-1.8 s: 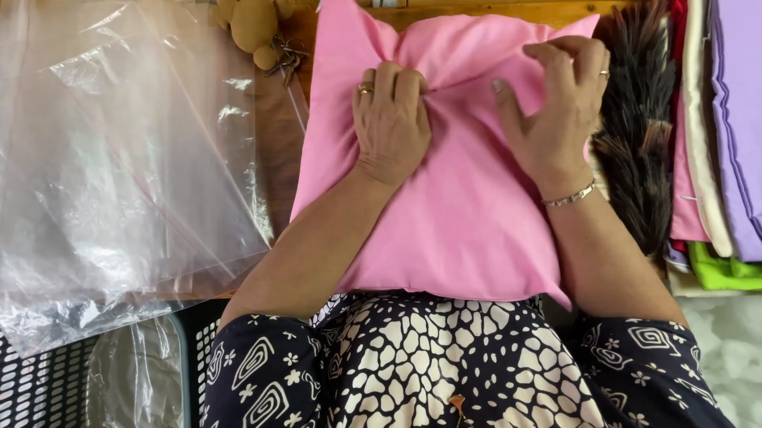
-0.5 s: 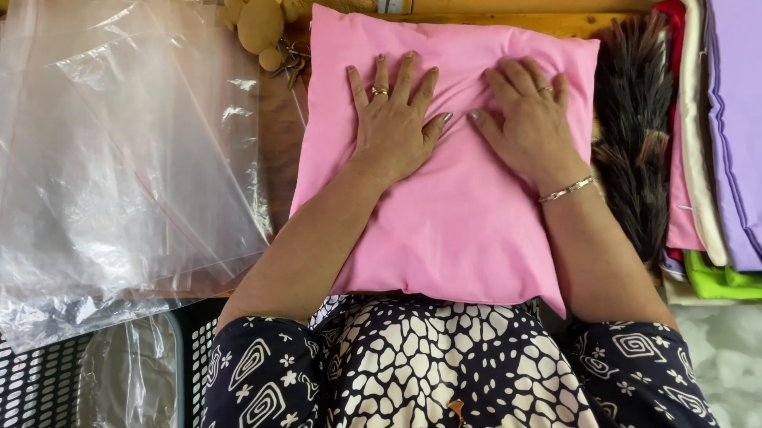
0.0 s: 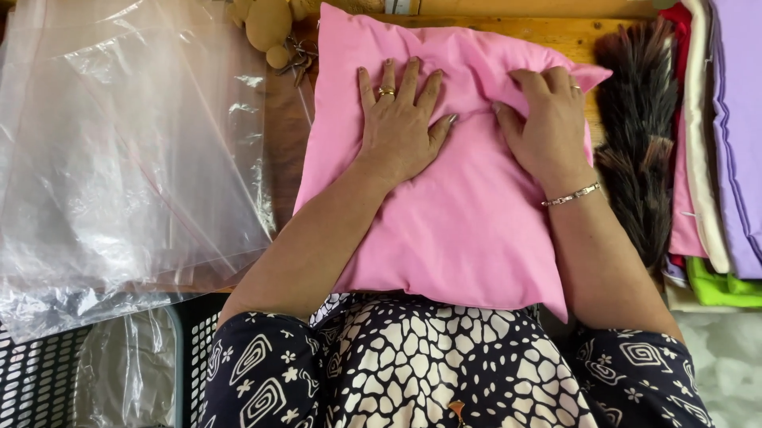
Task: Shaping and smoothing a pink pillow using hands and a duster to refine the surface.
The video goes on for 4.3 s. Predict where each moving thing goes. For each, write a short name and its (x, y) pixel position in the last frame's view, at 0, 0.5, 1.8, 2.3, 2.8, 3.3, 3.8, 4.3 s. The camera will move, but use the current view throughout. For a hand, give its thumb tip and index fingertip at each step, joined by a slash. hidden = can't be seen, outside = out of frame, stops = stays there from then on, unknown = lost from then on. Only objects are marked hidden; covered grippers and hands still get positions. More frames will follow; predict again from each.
pink pillow: (450, 163) (447, 164) (451, 163) (488, 142) (484, 133) (488, 150) (463, 158) (465, 152)
left hand: (455, 113)/(437, 70) (451, 114)/(437, 72) (452, 131)/(423, 83) (457, 102)/(454, 89) (443, 177)/(402, 116) (432, 191)/(414, 185) (468, 177)/(441, 104) (453, 171)/(448, 103)
right hand: (501, 101)/(516, 71) (489, 102)/(513, 57) (523, 116)/(558, 102) (590, 74)/(630, 67) (506, 189)/(527, 171) (501, 207)/(501, 188) (518, 195)/(493, 132) (494, 176)/(492, 148)

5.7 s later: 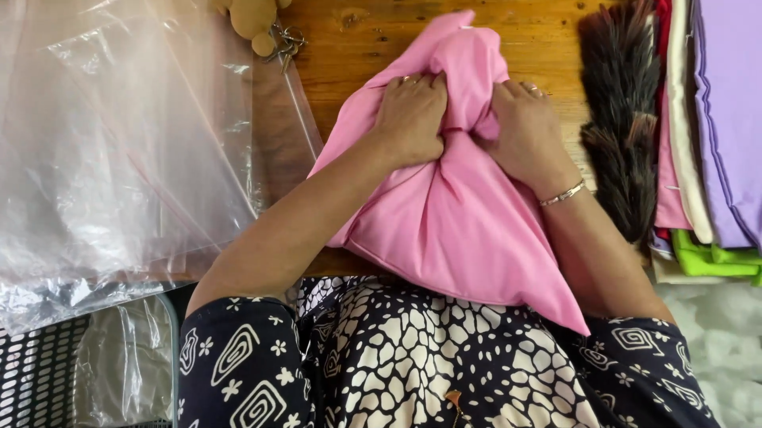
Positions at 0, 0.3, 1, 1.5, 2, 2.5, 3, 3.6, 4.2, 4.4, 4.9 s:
pink pillow: (446, 172) (485, 129) (449, 128) (428, 148) (427, 143) (424, 146) (425, 147) (419, 149) (421, 146) (417, 146) (426, 144)
left hand: (435, 134)/(437, 81) (485, 146)/(465, 69) (363, 170)/(374, 160) (427, 138)/(408, 82) (436, 76)/(422, 32) (446, 68)/(425, 35) (443, 71)/(425, 48) (413, 67)/(404, 70) (445, 82)/(433, 79) (430, 85)/(420, 91) (435, 84)/(411, 46)
right hand: (475, 127)/(499, 109) (595, 68)/(617, 99) (584, 78)/(600, 62) (563, 136)/(575, 102) (460, 94)/(479, 50) (525, 51)/(538, 47) (521, 73)/(526, 58) (452, 124)/(443, 103) (421, 203)/(427, 144) (428, 199)/(426, 176) (445, 241)/(442, 189)

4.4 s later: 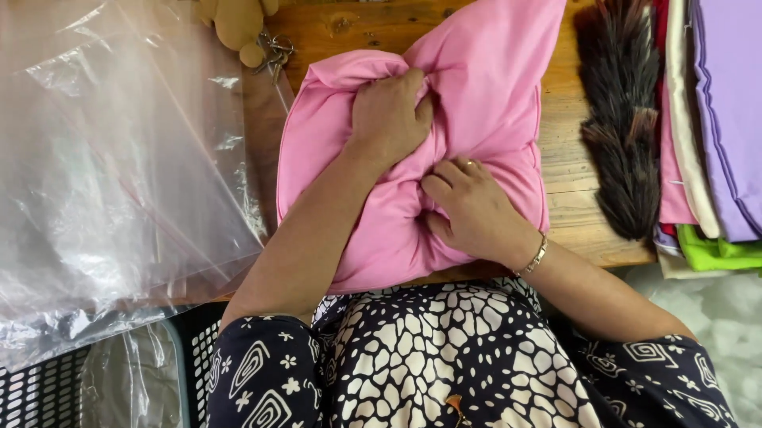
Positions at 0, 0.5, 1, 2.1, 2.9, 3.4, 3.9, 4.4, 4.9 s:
pink pillow: (417, 157) (426, 155) (467, 166) (443, 164) (447, 156) (448, 140) (437, 177) (439, 168) (434, 165)
left hand: (427, 94)/(417, 100) (432, 93)/(405, 54) (369, 139)/(369, 146) (423, 164)/(392, 128) (427, 188)/(402, 172) (461, 143)/(431, 57) (418, 169)/(401, 117) (434, 118)/(411, 57) (433, 197)/(400, 87)
right hand: (431, 211)/(428, 187) (451, 254)/(445, 201) (635, 153)/(625, 123) (549, 181)/(552, 138) (519, 186)/(514, 161) (473, 132)/(465, 61) (512, 168)/(521, 112) (460, 129)/(453, 92) (513, 213)/(511, 131)

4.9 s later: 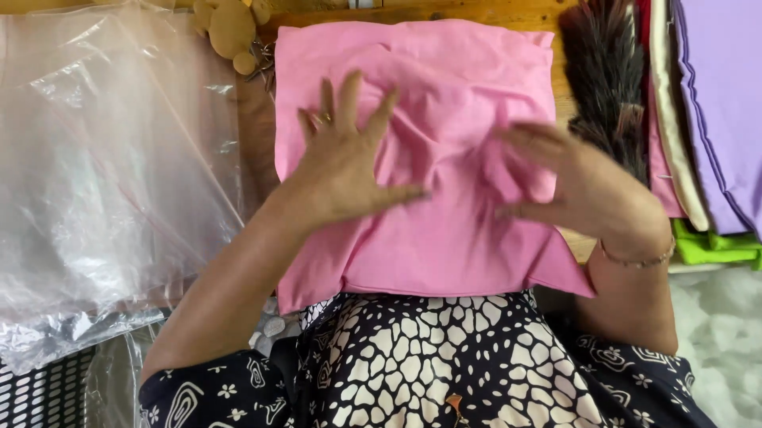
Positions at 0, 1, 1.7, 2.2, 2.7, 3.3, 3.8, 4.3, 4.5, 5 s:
pink pillow: (423, 164) (431, 106) (426, 152) (429, 164) (446, 158) (447, 164) (446, 163) (439, 154) (436, 151) (446, 159)
dark feather duster: (607, 112) (607, 112) (607, 112) (609, 112) (468, 121) (538, 80) (556, 72) (443, 135) (495, 72) (584, 84)
left hand: (422, 196)/(389, 89) (418, 219)/(408, 185) (434, 166)/(413, 99) (495, 162)/(472, 96) (453, 113)/(407, 43) (482, 144)/(445, 92) (484, 150)/(440, 74) (471, 180)/(425, 93) (471, 170)/(427, 86) (476, 144)/(447, 90)
right hand: (501, 210)/(498, 129) (476, 214)/(478, 175) (465, 187)/(482, 124) (609, 160)/(633, 151) (538, 190)/(525, 147) (602, 149)/(593, 112) (598, 133)/(593, 95) (494, 148)/(475, 131) (536, 115)/(520, 91) (616, 144)/(610, 111)

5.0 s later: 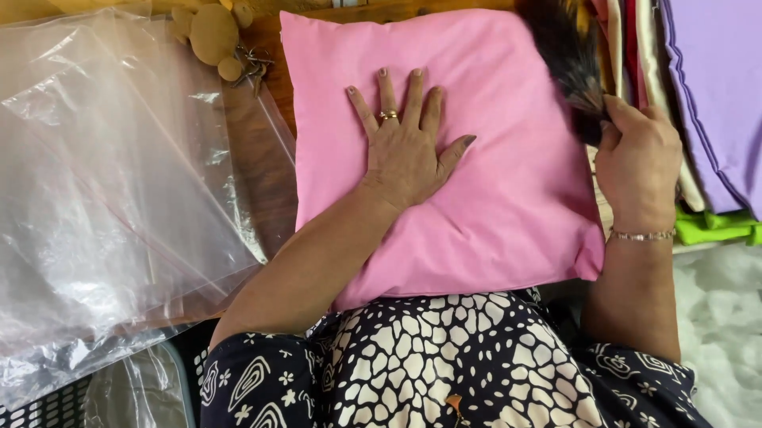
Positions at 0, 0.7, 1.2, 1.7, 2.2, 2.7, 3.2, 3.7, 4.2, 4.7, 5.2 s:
pink pillow: (441, 157) (442, 156) (497, 161) (434, 153) (430, 152) (428, 154) (445, 154) (435, 145) (442, 147) stops
dark feather duster: (574, 74) (501, 172) (640, 59) (603, 64) (571, 69) (582, 74) (552, 68) (521, 84) (443, 128) (448, 143) (487, 107)
left hand: (470, 140)/(437, 88) (433, 138)/(428, 126) (447, 139)/(440, 150) (457, 170)/(427, 150) (433, 152)/(410, 103) (437, 156)/(403, 104) (451, 162)/(408, 108) (454, 151)/(438, 97) (451, 157)/(433, 94) (460, 160)/(451, 139) (461, 150)/(442, 96)
right hand: (606, 131)/(599, 99) (559, 222)/(576, 162) (686, 90)/(681, 93) unknown

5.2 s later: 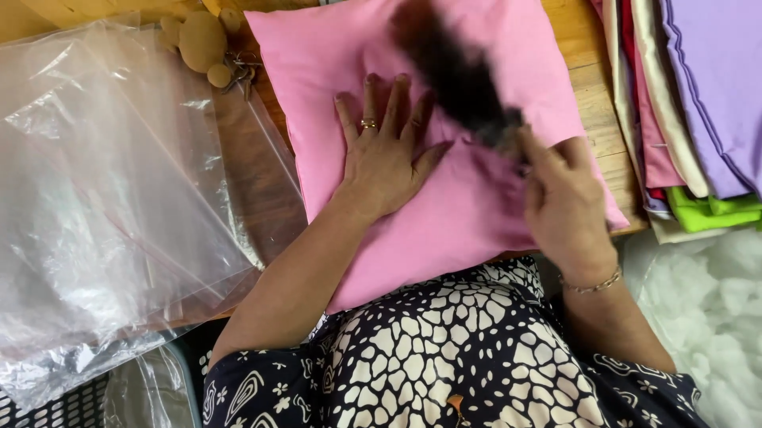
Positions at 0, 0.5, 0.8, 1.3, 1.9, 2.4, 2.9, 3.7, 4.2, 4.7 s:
pink pillow: (431, 140) (426, 135) (442, 137) (434, 152) (435, 143) (429, 146) (427, 146) (436, 147) (424, 169) (424, 153)
dark feather duster: (474, 97) (506, 90) (542, 53) (455, 24) (579, 46) (538, 67) (460, 118) (526, 59) (467, 20) (550, 41)
left hand: (448, 143)/(428, 88) (422, 125)/(394, 96) (420, 115)/(412, 124) (453, 191)/(430, 168) (447, 150)/(423, 94) (440, 149)/(414, 94) (436, 151)/(407, 104) (400, 113)/(388, 120) (453, 174)/(422, 159) (436, 148)/(419, 100)
right hand: (541, 174)/(522, 127) (517, 165)/(566, 109) (593, 109)/(602, 93) (502, 33)/(502, 12) (624, 91)/(615, 59) (593, 125)/(576, 94) (536, 163)/(514, 129) (603, 120)/(604, 92) (476, 56)/(506, 13) (596, 89)/(584, 64)

